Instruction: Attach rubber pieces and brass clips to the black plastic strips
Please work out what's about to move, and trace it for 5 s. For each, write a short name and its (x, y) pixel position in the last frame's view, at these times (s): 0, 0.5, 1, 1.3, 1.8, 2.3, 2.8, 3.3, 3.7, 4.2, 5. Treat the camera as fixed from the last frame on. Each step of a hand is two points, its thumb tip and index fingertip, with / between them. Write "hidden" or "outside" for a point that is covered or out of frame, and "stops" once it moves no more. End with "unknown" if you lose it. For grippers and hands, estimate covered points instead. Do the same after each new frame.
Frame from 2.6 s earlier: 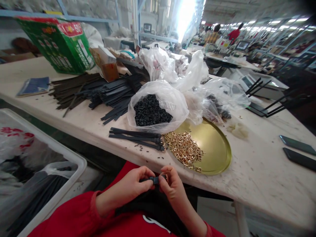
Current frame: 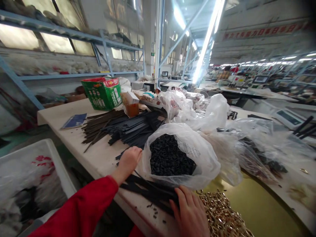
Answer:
black plastic strip: hidden hidden (166, 227) (154, 187) (151, 192) (159, 215) (168, 235) outside outside outside outside
small black rubber loop: hidden hidden hidden hidden hidden (188, 184) (198, 220) outside outside hidden hidden
brass clip: hidden hidden hidden hidden hidden hidden hidden hidden hidden (223, 210) outside
left hand: (143, 156)/(142, 157) (126, 154)/(128, 150) (163, 230)/(163, 233) (159, 188)/(158, 190) (154, 196)/(157, 194) (161, 225)/(161, 221) outside outside outside outside outside
right hand: (172, 200)/(175, 190) (177, 228)/(172, 215) (170, 205)/(172, 210) (178, 163)/(172, 160) (177, 165)/(175, 165) (190, 182)/(185, 178) (205, 219)/(201, 219) outside/(182, 233) outside (228, 217)/(223, 218) outside

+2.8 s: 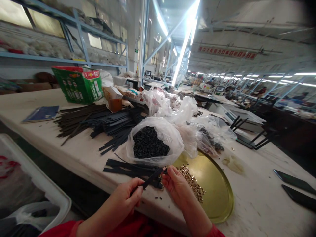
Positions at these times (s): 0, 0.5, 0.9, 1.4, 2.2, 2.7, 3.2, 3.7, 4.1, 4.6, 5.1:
black plastic strip: (147, 183) (150, 189) (150, 195) (150, 189) (155, 189) (151, 201) (150, 204) (153, 206) (153, 208) (150, 216) (147, 178)
small black rubber loop: (165, 170) (155, 184) (156, 192) hidden hidden hidden hidden hidden hidden hidden hidden
brass clip: hidden hidden hidden (183, 172) (166, 191) (161, 197) (164, 196) (155, 209) (154, 213) (152, 216) hidden
left hand: (145, 187)/(147, 191) (150, 190)/(152, 199) (149, 197)/(155, 194) (152, 188)/(152, 194) (165, 191)/(162, 196) (157, 202)/(159, 209) (153, 208)/(154, 213) (157, 210)/(152, 218) (157, 210)/(152, 216) (154, 219)/(149, 226) (150, 181)/(152, 182)
right hand: (168, 167)/(167, 171) (154, 184)/(156, 182) (154, 191)/(155, 189) (186, 175)/(183, 176) (163, 194)/(164, 183) (165, 197)/(164, 192) (165, 197)/(164, 193) (159, 204)/(158, 209) (161, 204)/(159, 211) (152, 214)/(157, 220) (164, 156)/(162, 157)

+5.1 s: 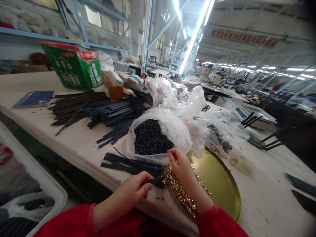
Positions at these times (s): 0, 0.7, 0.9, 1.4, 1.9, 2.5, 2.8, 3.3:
black plastic strip: (149, 182) (143, 175) (153, 183) (155, 198) (150, 202) (149, 211) (144, 212) (147, 211)
small black rubber loop: hidden (168, 154) (165, 180) (163, 196) (158, 201) (157, 215) (153, 220) (157, 212)
brass clip: hidden hidden hidden hidden hidden (153, 212) (155, 215) (168, 207)
left hand: (152, 186)/(154, 186) (151, 175)/(149, 179) (158, 183)/(152, 188) (157, 200)/(152, 208) (155, 204)/(156, 212) (151, 213)/(148, 206) (151, 215)/(149, 208) (155, 218)/(156, 213)
right hand: (169, 156)/(166, 157) (168, 154)/(167, 156) (166, 183)/(168, 181) (167, 198)/(166, 197) (162, 200)/(162, 202) (166, 212)/(160, 202) (153, 226)/(156, 221) (160, 204)/(165, 206)

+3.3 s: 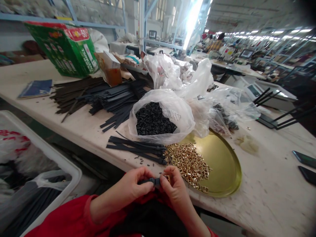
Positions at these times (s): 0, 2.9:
black plastic strip: (147, 181) (152, 142)
bundle of black strips with brass clips: (137, 149) (143, 146)
right hand: (160, 176)/(164, 178) (166, 148)/(163, 143)

